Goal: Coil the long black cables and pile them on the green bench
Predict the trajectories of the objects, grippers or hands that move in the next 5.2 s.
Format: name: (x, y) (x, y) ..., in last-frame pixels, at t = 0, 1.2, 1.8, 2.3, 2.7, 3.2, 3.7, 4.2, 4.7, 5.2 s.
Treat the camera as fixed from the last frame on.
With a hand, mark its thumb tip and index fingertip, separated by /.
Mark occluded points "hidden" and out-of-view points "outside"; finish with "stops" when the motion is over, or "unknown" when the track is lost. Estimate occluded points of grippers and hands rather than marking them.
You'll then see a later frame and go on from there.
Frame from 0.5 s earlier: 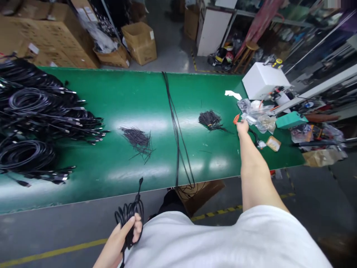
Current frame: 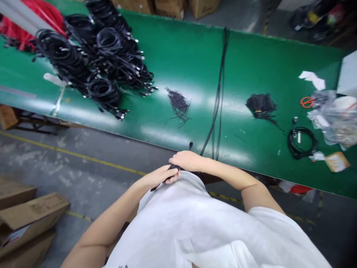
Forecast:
long black cable: (175, 167) (162, 168) (170, 158) (159, 155) (163, 170) (160, 177) (163, 167) (160, 159) (165, 148) (171, 151)
left hand: (181, 170)/(180, 178) (159, 164)/(161, 169) (165, 161)/(168, 166) (155, 162)/(155, 152) (160, 165)/(162, 155) (161, 166)/(163, 167) (162, 158)/(166, 149) (156, 155)/(161, 147) (165, 159)/(168, 156) (175, 161)/(174, 152)
right hand: (171, 169)/(170, 168) (244, 137)/(246, 140) (171, 165)/(174, 166) (159, 162)/(161, 165) (161, 168)/(163, 165) (159, 167)/(166, 165) (161, 156)/(165, 154) (157, 151)/(159, 150) (162, 145)/(165, 144) (168, 145)/(170, 145)

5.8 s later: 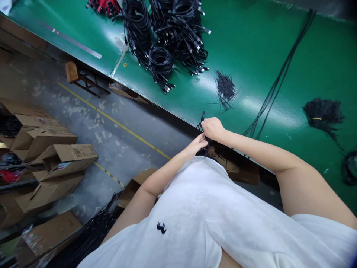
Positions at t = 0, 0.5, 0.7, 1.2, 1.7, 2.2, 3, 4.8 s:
long black cable: (203, 138) (196, 127) (209, 128) (205, 103) (159, 55) (157, 54) (159, 57) (159, 57)
left hand: (209, 141)/(209, 133) (208, 132)/(207, 129) (210, 134)/(208, 134) (199, 98)/(201, 104) (149, 66)/(152, 66) (146, 70)/(149, 70) (150, 74)/(147, 62) (170, 144)/(172, 148)
right hand: (204, 129)/(204, 129) (204, 133)/(208, 136) (204, 137)/(208, 142) (199, 123)/(202, 116) (194, 127)/(191, 126) (197, 135)/(195, 136) (198, 151)/(197, 151) (239, 136)/(243, 136)

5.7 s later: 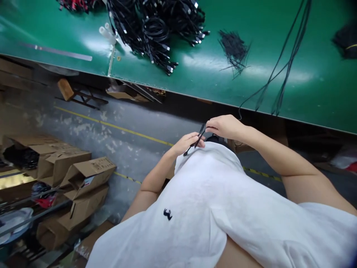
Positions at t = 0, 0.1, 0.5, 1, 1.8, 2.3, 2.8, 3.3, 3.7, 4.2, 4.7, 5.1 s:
long black cable: (201, 132) (200, 135) (182, 130) (166, 132) (204, 135) (169, 131) (206, 135) (182, 127) (213, 136) (167, 125) (210, 135) (166, 128)
left hand: (201, 136)/(205, 140) (202, 139)/(206, 142) (163, 120)/(170, 117) (144, 126)/(149, 118) (194, 124)/(198, 130) (162, 120)/(168, 117) (197, 125)/(202, 133) (184, 120)/(188, 123) (211, 130)/(212, 139) (164, 116)/(168, 119) (206, 128)/(207, 137) (149, 119)/(155, 117)
right hand: (206, 129)/(209, 130) (206, 129)/(208, 131) (249, 115)/(247, 117) (254, 112)/(253, 112) (222, 109)/(217, 114) (234, 136)/(237, 140) (229, 111)/(225, 116) (227, 145)/(220, 147) (225, 116)/(221, 122) (236, 138)/(229, 139) (227, 110)/(221, 117) (239, 122)/(239, 125)

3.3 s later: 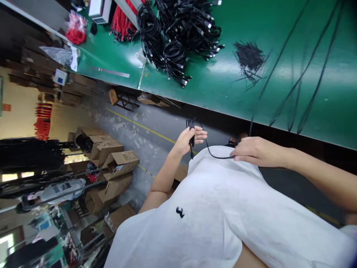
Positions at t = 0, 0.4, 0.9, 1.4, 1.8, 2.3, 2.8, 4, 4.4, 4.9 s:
long black cable: (193, 134) (221, 145) (180, 131) (218, 143) (180, 133) (222, 135) (231, 142) (214, 141) (215, 142) (204, 141)
left hand: (195, 127)/(199, 130) (218, 140)/(220, 148) (179, 123)/(181, 126) (214, 137)/(214, 146) (166, 125)/(171, 123) (226, 139)/(228, 142) (233, 136)/(231, 139) (222, 144)/(222, 147) (211, 141)/(215, 143) (197, 138)/(196, 142)
right hand: (234, 156)/(229, 156) (235, 127)/(232, 132) (247, 150)/(242, 150) (237, 122)/(232, 127) (256, 133)/(256, 136) (232, 134)/(235, 139) (296, 104)/(295, 115) (221, 143)/(224, 140) (230, 140)/(229, 131) (207, 138)/(211, 138)

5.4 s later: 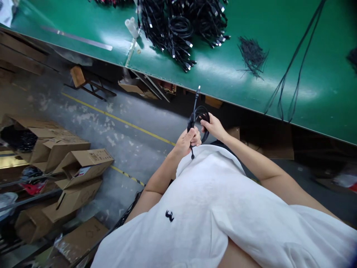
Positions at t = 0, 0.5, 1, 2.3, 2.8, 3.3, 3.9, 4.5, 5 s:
long black cable: (199, 125) (198, 126) (199, 135) (192, 120) (198, 103) (223, 97) (207, 102) (212, 104) (217, 104)
left hand: (195, 123)/(193, 135) (181, 117)/(186, 133) (189, 129)/(189, 136) (194, 115)/(190, 126) (202, 99)/(199, 109) (227, 93)/(223, 105) (213, 106)/(216, 100) (221, 99)/(216, 102) (219, 97)/(226, 88)
right hand: (199, 123)/(201, 119) (203, 115)/(191, 104) (200, 120)/(191, 120) (245, 88)/(243, 90) (247, 85)/(246, 86) (216, 101)/(215, 106) (216, 106)/(213, 110) (219, 102)/(216, 105) (223, 92)/(223, 94)

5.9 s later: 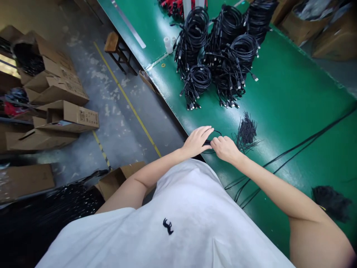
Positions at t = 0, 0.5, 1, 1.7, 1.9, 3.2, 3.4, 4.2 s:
long black cable: (212, 139) (216, 138) (224, 131) (207, 116) (227, 112) (201, 71) (201, 71) hidden
long black cable: hidden hidden hidden hidden hidden hidden (223, 177) (197, 170)
left hand: (211, 146)/(212, 138) (223, 143)/(228, 142) (225, 136)/(223, 139) (197, 109)/(198, 115) (212, 109)/(213, 112) (185, 125)/(190, 129) (194, 181)/(205, 173) (169, 152)/(167, 155)
right hand: (214, 145)/(214, 146) (226, 137)/(225, 142) (218, 139)/(224, 149) (220, 117)/(214, 125) (230, 108)/(230, 109) unknown

